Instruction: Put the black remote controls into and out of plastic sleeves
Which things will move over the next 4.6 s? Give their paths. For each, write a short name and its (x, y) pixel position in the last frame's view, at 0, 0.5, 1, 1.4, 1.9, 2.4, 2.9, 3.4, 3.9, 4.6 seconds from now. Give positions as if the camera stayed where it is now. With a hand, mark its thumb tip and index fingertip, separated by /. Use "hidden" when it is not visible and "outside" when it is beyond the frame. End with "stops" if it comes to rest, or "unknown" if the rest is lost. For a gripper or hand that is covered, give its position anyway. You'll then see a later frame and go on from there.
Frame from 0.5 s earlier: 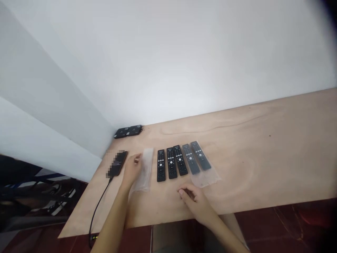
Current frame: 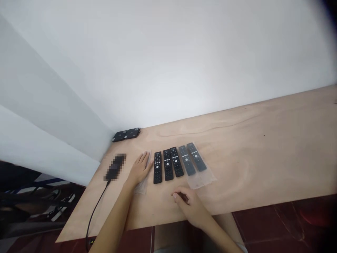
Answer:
black remote control: (187, 160) (187, 159) (196, 176) (202, 201) (173, 195) (170, 192) (169, 193) (170, 194) (174, 196) (210, 180)
translucent plastic sleeve: (189, 166) (188, 165) (198, 182) (207, 202) (181, 193) (178, 189) (178, 189) (178, 190) (177, 194) (179, 192)
left hand: (153, 161)/(150, 153) (165, 186)/(167, 173) (174, 190)/(173, 175) (179, 204)/(179, 187) (166, 202)/(170, 188) (162, 200)/(166, 189) (162, 199)/(164, 188) (162, 200)/(165, 189) (164, 204)/(167, 191) (162, 196)/(166, 198)
right hand: (174, 194)/(171, 199) (188, 184)/(181, 179) (199, 197)/(197, 191) (218, 209)/(215, 208) (200, 194)/(197, 181) (194, 187)/(196, 180) (193, 184)/(190, 186) (186, 186)/(186, 193) (185, 189)/(185, 191) (223, 188)/(225, 185)

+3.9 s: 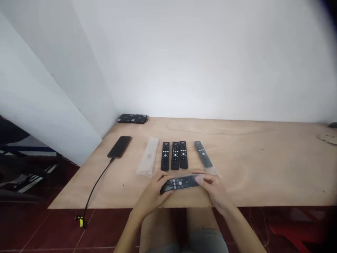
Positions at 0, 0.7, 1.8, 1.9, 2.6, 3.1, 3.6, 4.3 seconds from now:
black remote control: (180, 183) (214, 177) (195, 160) stops
translucent plastic sleeve: (182, 183) (183, 181) (182, 187) (183, 187) (193, 193) (181, 182) (148, 155) (153, 156)
left hand: (170, 189)/(175, 177) (169, 182)/(172, 184) (166, 180)/(166, 182) (166, 180)/(165, 183) (149, 173)/(150, 169) (174, 184)/(172, 178) (144, 155)/(141, 153) (152, 154)/(151, 151)
right hand: (197, 178)/(193, 180) (228, 184)/(227, 183) (201, 191)/(196, 189) (204, 191)/(200, 190) (195, 187)/(193, 189) (185, 178)/(186, 181) (184, 178)/(181, 182) (183, 180)/(181, 184)

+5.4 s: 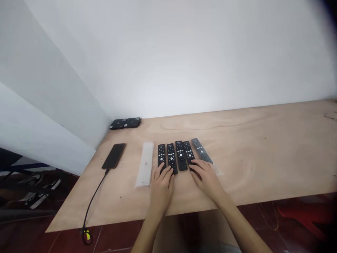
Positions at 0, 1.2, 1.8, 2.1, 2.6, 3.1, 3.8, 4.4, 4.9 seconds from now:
black remote control: (202, 152) (189, 195) (174, 187) (174, 186) (174, 186) (175, 188) (189, 187) (219, 163) (204, 154)
translucent plastic sleeve: (206, 157) (195, 195) (181, 184) (182, 184) (181, 184) (182, 186) (184, 189) (185, 191) (185, 193)
left hand: (172, 175)/(176, 169) (189, 204)/(190, 188) (169, 192)/(169, 181) (170, 192)/(171, 181) (170, 192)/(170, 181) (170, 194)/(171, 183) (172, 196)/(173, 186) (170, 192)/(172, 188) (172, 193)/(174, 186)
right hand: (193, 171)/(188, 167) (203, 201)/(195, 191) (199, 180)/(199, 176) (204, 179)/(201, 184) (196, 180)/(196, 186) (202, 177)/(201, 183) (208, 183)/(207, 184) (228, 170)/(229, 168) (201, 175)/(200, 178)

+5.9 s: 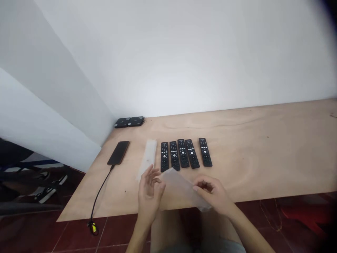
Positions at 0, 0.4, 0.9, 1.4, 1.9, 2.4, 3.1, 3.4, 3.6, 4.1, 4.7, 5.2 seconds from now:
black remote control: (164, 156) (164, 156) (164, 156) (164, 156) (164, 156) (164, 158) (165, 158) (165, 158) (165, 158) (159, 168) (185, 178) (189, 184)
translucent plastic sleeve: (185, 189) (166, 180) (147, 160) stops
left hand: (164, 183)/(157, 167) (158, 178)/(155, 173) (144, 154)/(144, 152) (155, 154)/(152, 145) (168, 166)/(169, 153) (170, 174)/(172, 164) (169, 172)/(169, 166) (170, 172)/(169, 167) (168, 172)/(167, 165) (148, 184)/(146, 179) (183, 192)/(180, 196) (183, 182)/(181, 181)
right hand: (192, 187)/(192, 190) (182, 180)/(181, 179) (183, 181)/(179, 179) (182, 182)/(178, 184) (196, 177)/(192, 173) (201, 169)/(198, 165) (202, 169)/(198, 160) (202, 169)/(197, 160) (202, 169)/(197, 160) (201, 172)/(196, 164) (196, 182)/(189, 174) (199, 188)/(192, 177)

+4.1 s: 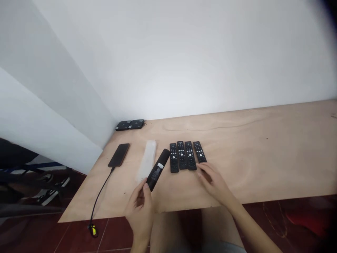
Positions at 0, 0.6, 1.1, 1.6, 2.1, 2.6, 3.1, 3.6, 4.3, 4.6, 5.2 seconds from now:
black remote control: (158, 169) (184, 180) (188, 186) (191, 189) (190, 187) (189, 186) (189, 189) (192, 186) (209, 184) (212, 193) (208, 191)
translucent plastic sleeve: (146, 162) (146, 162) (146, 162) (146, 162) (146, 162) (146, 162) (146, 162) (147, 162) (164, 175) (167, 178) (165, 179)
left hand: (147, 185)/(146, 180) (182, 193)/(179, 198) (182, 184)/(180, 182) (182, 187)/(184, 182) (178, 192)/(180, 181) (168, 194)/(168, 180) (181, 196)/(184, 187) (148, 180)/(154, 173) (181, 186)/(182, 187) (188, 188)/(189, 189) (189, 197)/(193, 182)
right hand: (200, 174)/(195, 166) (195, 184)/(187, 176) (197, 190)/(191, 179) (197, 196)/(191, 182) (197, 194)/(191, 182) (198, 193)/(193, 181) (196, 196)/(190, 183) (198, 191)/(193, 183) (215, 194)/(208, 179) (217, 203)/(208, 187) (214, 200)/(204, 186)

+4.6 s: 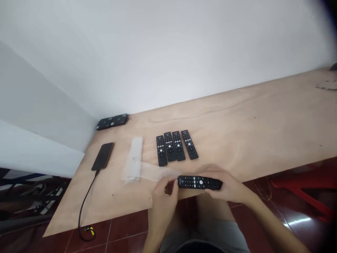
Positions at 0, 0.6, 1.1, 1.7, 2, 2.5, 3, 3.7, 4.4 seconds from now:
black remote control: (200, 183) (196, 181) (189, 182) (182, 183) (165, 185) (165, 191) (151, 171) (147, 150) (146, 150)
black remote control: (162, 150) (162, 150) (162, 150) (162, 150) (162, 150) (162, 150) (162, 150) (162, 150) (179, 178)
translucent plastic sleeve: (155, 173) (154, 175) (157, 189) (160, 185) (168, 184) (172, 196) (154, 179) (147, 157) (146, 156)
left hand: (177, 181)/(178, 181) (179, 188)/(181, 174) (180, 192)/(181, 172) (174, 189)/(176, 170) (185, 185)/(187, 166) (167, 193)/(172, 190) (156, 173)/(158, 170) (151, 155)/(157, 147) (173, 184)/(175, 174)
right hand: (206, 190)/(196, 177) (204, 187)/(193, 176) (198, 186)/(186, 176) (202, 176)/(193, 165) (189, 180)/(185, 163) (205, 172)/(202, 172) (205, 171)/(201, 171) (205, 171)/(201, 172) (192, 184)/(185, 173)

